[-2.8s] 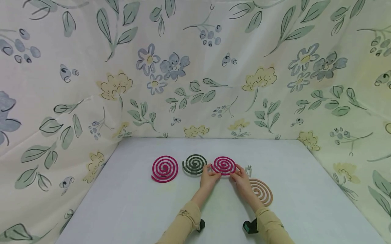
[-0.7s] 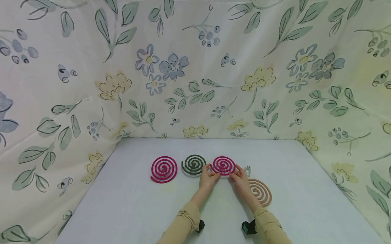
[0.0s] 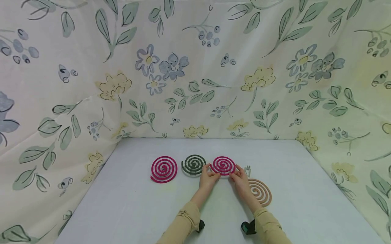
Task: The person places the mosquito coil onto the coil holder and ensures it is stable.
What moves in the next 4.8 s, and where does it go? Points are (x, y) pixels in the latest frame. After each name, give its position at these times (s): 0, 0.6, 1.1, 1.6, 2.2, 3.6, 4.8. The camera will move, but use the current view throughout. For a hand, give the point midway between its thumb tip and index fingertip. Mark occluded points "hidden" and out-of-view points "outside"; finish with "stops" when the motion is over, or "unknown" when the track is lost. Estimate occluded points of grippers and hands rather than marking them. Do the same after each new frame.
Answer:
left hand: (215, 171) (215, 170) (215, 171) (215, 171) (215, 172) (248, 202) (244, 195)
right hand: (233, 171) (234, 170) (233, 171) (233, 173) (232, 182) (270, 192) (266, 198)

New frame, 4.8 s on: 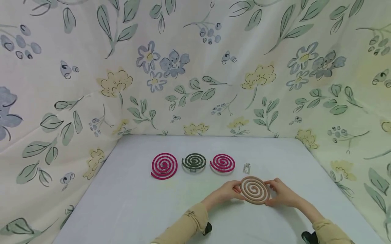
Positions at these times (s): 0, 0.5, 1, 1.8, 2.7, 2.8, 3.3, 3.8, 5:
tan mosquito coil: (255, 190) (252, 186) (250, 178) (252, 165) (252, 164) (252, 164) (252, 166) (251, 163) (249, 165)
left hand: (244, 192) (243, 188) (240, 180) (240, 168) (241, 172) stops
right hand: (265, 196) (263, 192) (261, 183) (265, 171) (263, 171) stops

